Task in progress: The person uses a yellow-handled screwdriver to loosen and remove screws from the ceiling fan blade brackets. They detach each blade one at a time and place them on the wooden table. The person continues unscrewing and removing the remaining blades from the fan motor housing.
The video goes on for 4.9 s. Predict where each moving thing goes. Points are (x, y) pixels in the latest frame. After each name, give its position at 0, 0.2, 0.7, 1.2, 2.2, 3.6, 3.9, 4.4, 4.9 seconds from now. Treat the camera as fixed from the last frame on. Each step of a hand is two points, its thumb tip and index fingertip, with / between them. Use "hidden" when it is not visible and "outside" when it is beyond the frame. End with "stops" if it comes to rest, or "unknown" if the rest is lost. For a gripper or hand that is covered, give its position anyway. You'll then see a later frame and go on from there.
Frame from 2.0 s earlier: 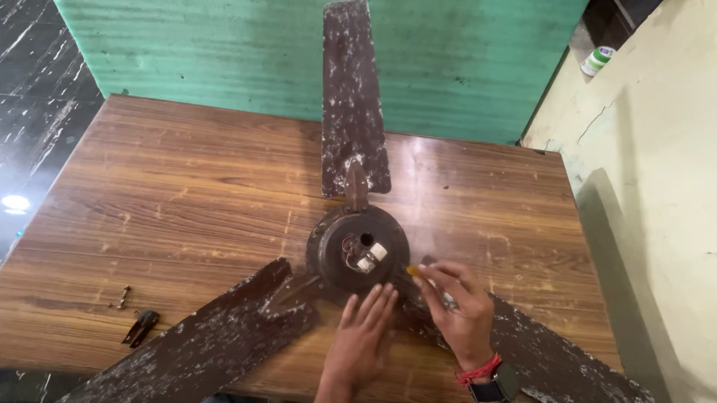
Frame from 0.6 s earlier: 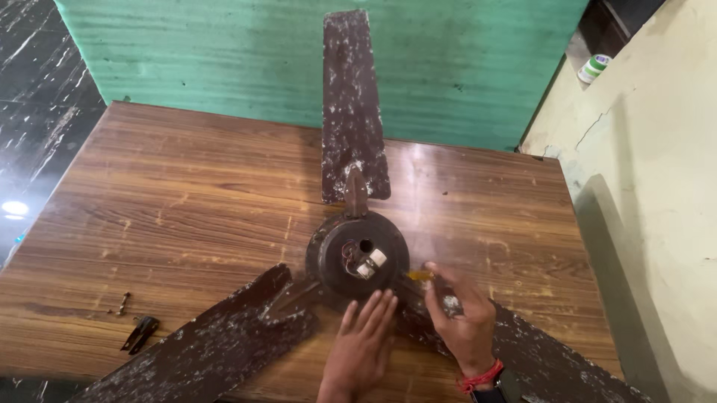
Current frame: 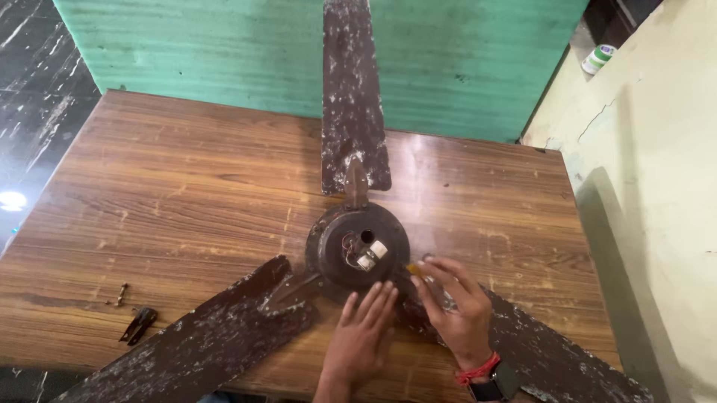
yellow-handled screwdriver: (413, 269) (417, 269) (417, 269) (418, 268) (424, 265) (453, 254) (457, 246) (460, 260) (525, 236)
worn brown fan blade: (536, 350) (536, 350) (536, 350) (536, 350) (536, 350) (536, 350) (536, 350) (551, 358) (531, 319)
right hand: (419, 284)/(424, 266) (425, 278)/(427, 260) (425, 280)/(426, 264) (426, 278)/(426, 260) (435, 273)/(432, 257) (439, 254)/(438, 245) (445, 248)/(444, 240) (439, 272)/(437, 257) (507, 232)/(512, 223)

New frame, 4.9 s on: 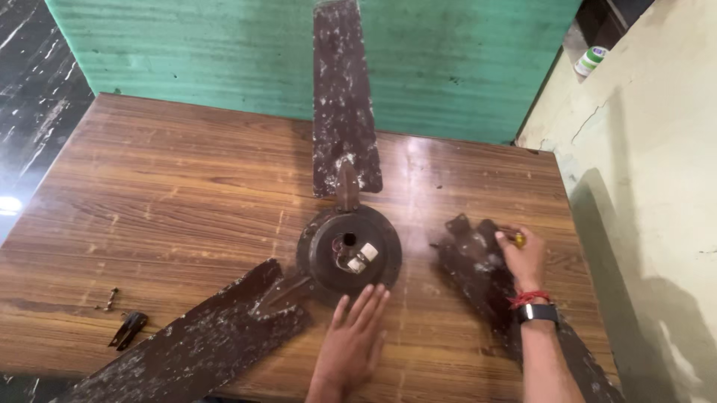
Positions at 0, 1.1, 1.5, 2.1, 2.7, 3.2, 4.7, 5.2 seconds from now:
yellow-handled screwdriver: (516, 237) (418, 267) (408, 297) (421, 287) (404, 279) (388, 271) (430, 270) (431, 270)
worn brown fan blade: (522, 321) (553, 343) stops
right hand: (499, 234)/(503, 224) (399, 265)/(405, 278) (387, 293)/(399, 299) (400, 280)/(407, 278) (372, 257)/(367, 237) (369, 265)/(364, 250) (428, 268)/(426, 258) (429, 267)/(434, 259)

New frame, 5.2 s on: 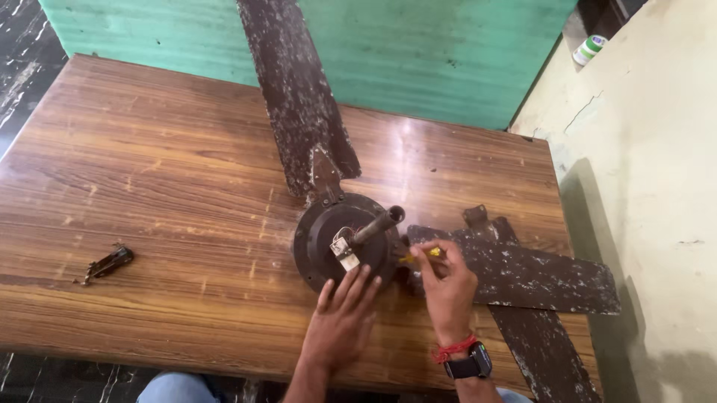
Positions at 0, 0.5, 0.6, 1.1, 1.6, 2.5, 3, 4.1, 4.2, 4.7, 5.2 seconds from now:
yellow-handled screwdriver: (419, 256) (419, 257) (420, 257) (417, 260) (409, 262) (405, 263) stops
right hand: (417, 253)/(423, 245) (407, 261)/(408, 247) (407, 260)/(408, 247) (407, 265)/(405, 254) (401, 273)/(395, 257) (415, 276)/(405, 255) (412, 270)/(415, 252) (417, 268)/(422, 251) (416, 268)/(420, 252) stops

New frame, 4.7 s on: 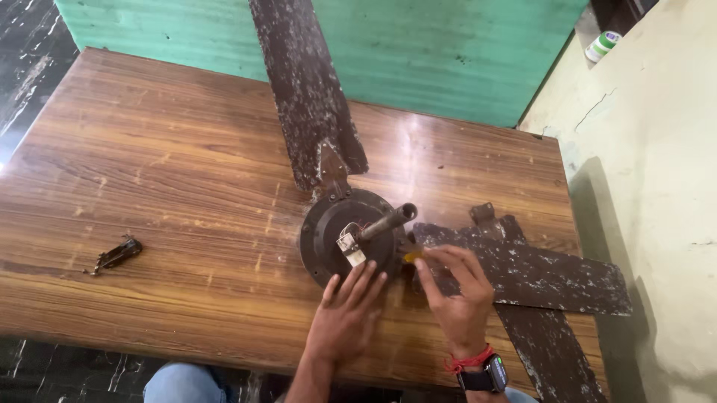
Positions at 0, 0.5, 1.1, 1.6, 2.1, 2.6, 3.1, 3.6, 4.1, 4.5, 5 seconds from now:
right hand: (425, 266)/(429, 254) (423, 265)/(427, 253) (428, 263)/(432, 248) (426, 264)/(430, 249) (424, 266)/(429, 252) (423, 263)/(427, 249) (420, 264)/(423, 251) (414, 263)/(415, 250) (406, 263)/(407, 250) (412, 257)/(416, 244) (426, 253)/(428, 239)

